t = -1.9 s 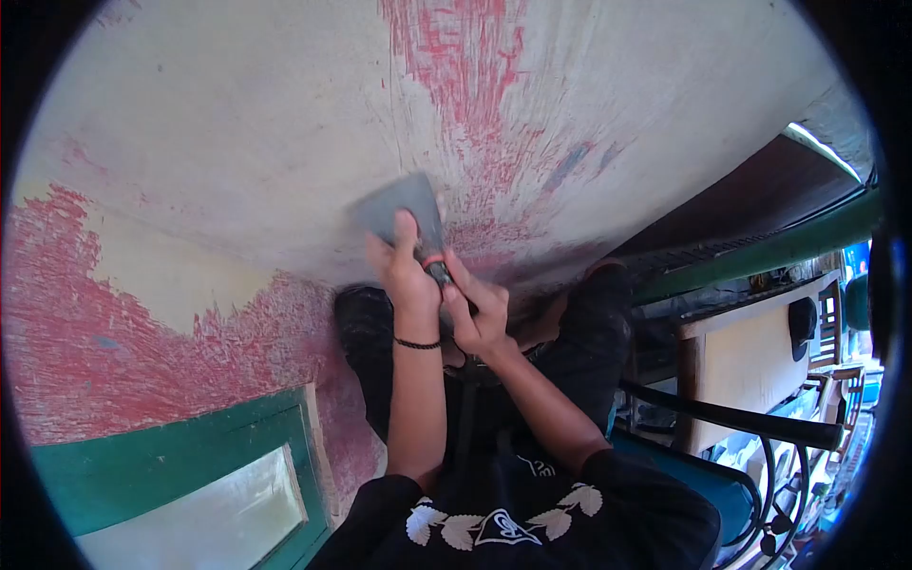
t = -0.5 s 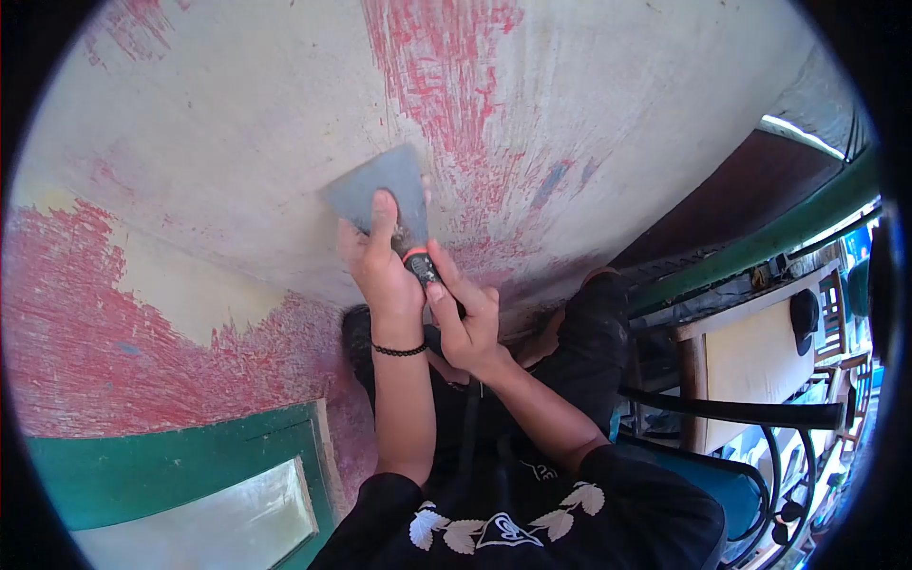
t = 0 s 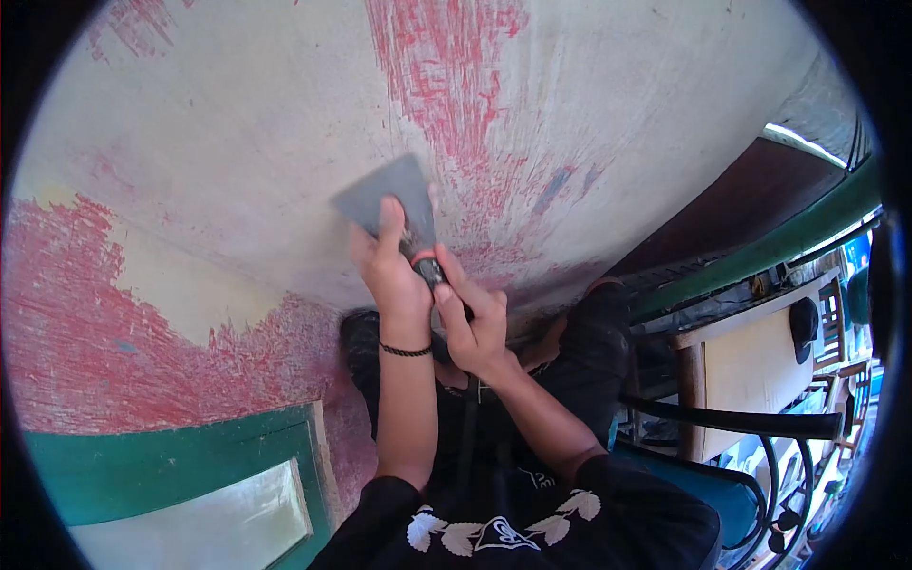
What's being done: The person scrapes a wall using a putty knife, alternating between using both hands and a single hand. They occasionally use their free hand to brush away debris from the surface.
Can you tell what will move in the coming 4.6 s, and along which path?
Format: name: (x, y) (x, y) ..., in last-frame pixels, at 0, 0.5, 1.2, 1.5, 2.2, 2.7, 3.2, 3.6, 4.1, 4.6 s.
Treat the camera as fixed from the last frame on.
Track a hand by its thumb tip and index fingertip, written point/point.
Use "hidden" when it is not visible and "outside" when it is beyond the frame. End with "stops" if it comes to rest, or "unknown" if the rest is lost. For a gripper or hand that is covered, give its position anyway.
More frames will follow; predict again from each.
putty knife with black and red handle: (410, 237) (434, 285) (431, 261) (431, 272) (434, 265) (440, 286) (435, 283) (404, 219) (496, 287) (520, 243)
left hand: (391, 201)/(389, 188) (422, 260)/(421, 251) (409, 232)/(401, 221) (411, 242)/(409, 232) (416, 234)/(417, 226) (424, 254)/(424, 246) (421, 252)/(423, 245) (371, 186)/(373, 176) (460, 275)/(477, 267) (444, 285)/(434, 277)
right hand: (443, 292)/(440, 251) (460, 327)/(457, 299) (463, 305)/(457, 271) (459, 308)/(454, 277) (461, 308)/(458, 275) (463, 316)/(461, 285) (458, 320)/(455, 291) (450, 275)/(441, 235) (517, 290)/(534, 283) (576, 231)/(571, 240)

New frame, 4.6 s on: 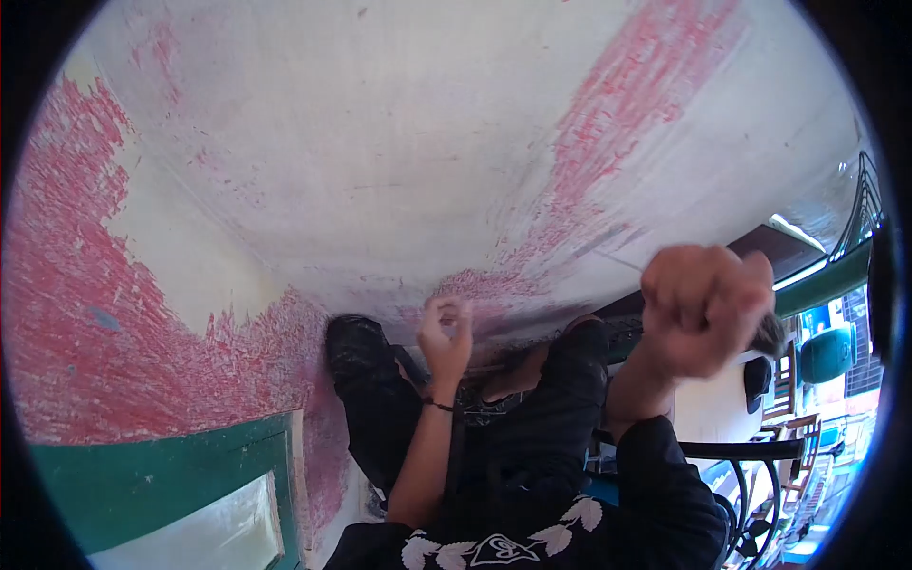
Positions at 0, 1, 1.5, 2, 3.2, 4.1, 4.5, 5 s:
putty knife with black and red handle: (698, 296) (599, 281) (591, 274) (583, 269) (615, 298) (591, 274) (573, 274) (580, 271)
left hand: (470, 308)/(459, 298) (458, 290)/(423, 251) (460, 300)/(426, 255) (473, 302)/(445, 254) (481, 308)/(460, 258) stops
right hand: (758, 301)/(719, 300) (592, 298)/(591, 295) (591, 287)/(593, 297) (578, 284)/(589, 302) (612, 317)/(610, 331) (603, 284)/(599, 302) (579, 273)/(579, 291) (595, 296)/(591, 305)

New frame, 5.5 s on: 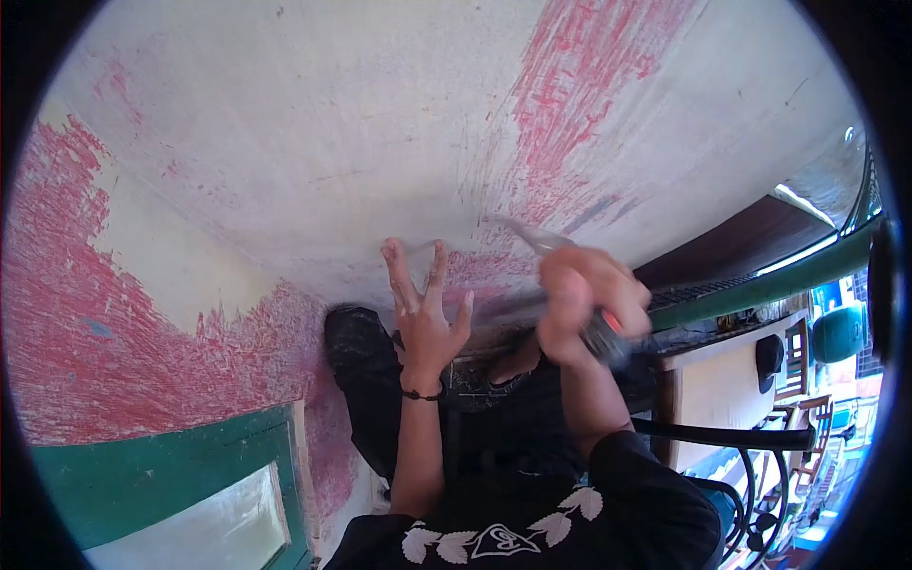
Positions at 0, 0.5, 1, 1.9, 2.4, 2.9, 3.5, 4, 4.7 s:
putty knife with black and red handle: (556, 252) (589, 272) (587, 264) (562, 250) (576, 259) (567, 257) (563, 252) (585, 262) (561, 247)
right hand: (562, 269)/(561, 282) (606, 306)/(595, 303) (606, 296)/(593, 288) (568, 273)/(564, 287) (586, 279)/(575, 280) (566, 274)/(567, 283) (586, 287)/(577, 293) (589, 289)/(592, 296) (574, 276)/(579, 285)

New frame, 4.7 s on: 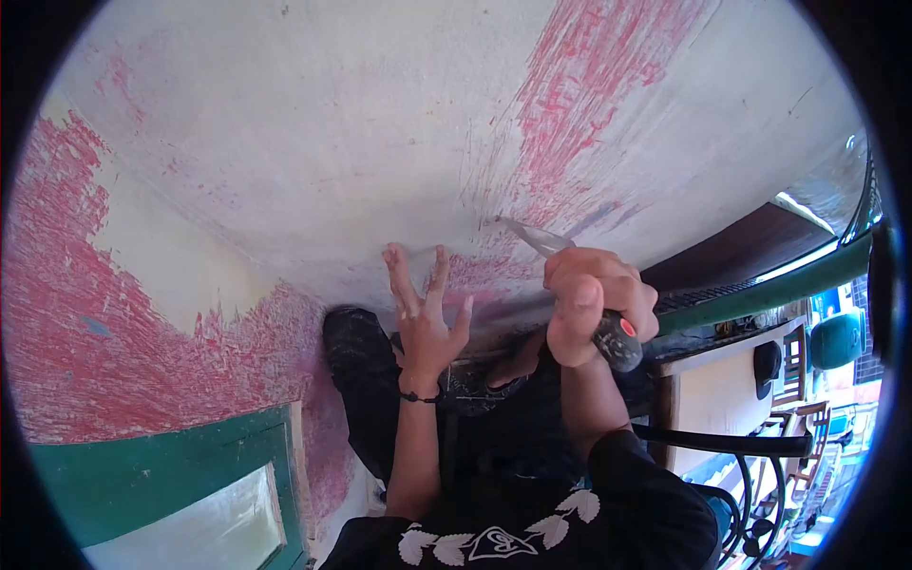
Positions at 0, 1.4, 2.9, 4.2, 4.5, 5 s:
putty knife with black and red handle: (563, 254) (564, 261) (569, 256) (538, 266) (546, 262) (533, 259)
right hand: (576, 283)/(580, 292) (557, 280)/(559, 295) (581, 294)/(580, 302) (552, 264)/(553, 279) (558, 282)/(556, 295) (555, 280)/(559, 288)

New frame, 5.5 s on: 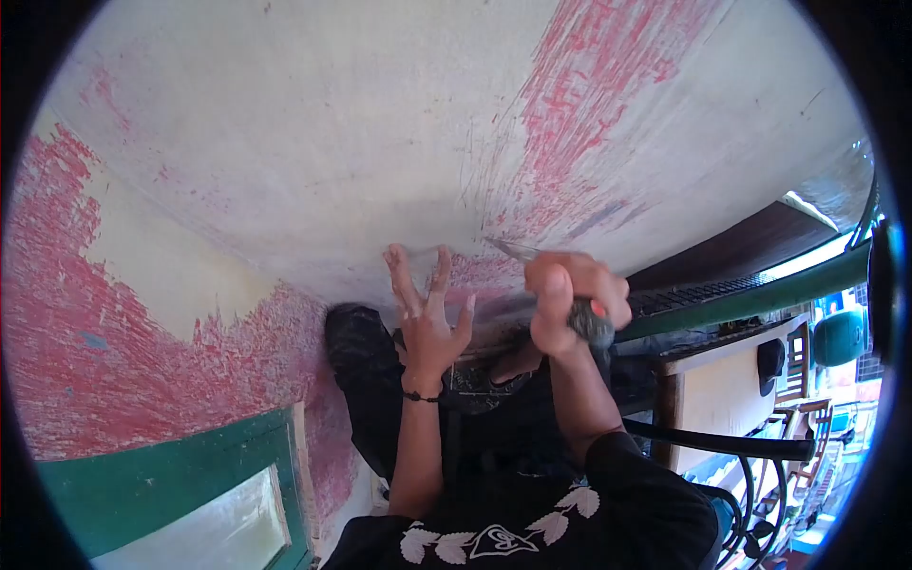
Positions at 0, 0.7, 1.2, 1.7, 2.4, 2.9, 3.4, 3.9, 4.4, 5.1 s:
putty knife with black and red handle: (539, 264) (560, 263) (572, 273) (570, 276) (565, 265) (542, 271) (552, 267) (550, 268) (553, 263) (542, 278)
right hand: (561, 271)/(560, 289) (580, 307)/(577, 314) (602, 310)/(594, 312) (594, 294)/(583, 304) (603, 296)/(593, 298) (573, 276)/(569, 286) (579, 281)/(578, 291) (562, 290)/(558, 302) (551, 297)/(554, 311) (536, 307)/(540, 325)

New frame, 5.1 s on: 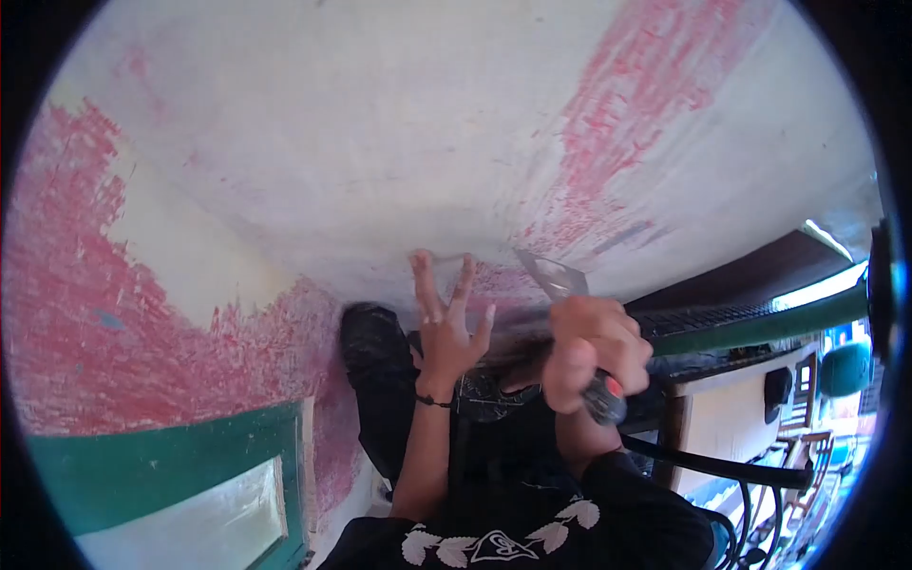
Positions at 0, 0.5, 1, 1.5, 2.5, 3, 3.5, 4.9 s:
putty knife with black and red handle: (569, 294) (562, 292) (544, 291) (576, 282) (579, 337) (627, 347) (499, 304) (479, 302)
right hand: (561, 321)/(563, 339) (558, 309)/(559, 324) (556, 288)/(560, 308) (580, 315)/(584, 319) (553, 315)/(566, 314) (632, 341)/(644, 332) (508, 336)/(521, 310) (489, 329)/(496, 300)

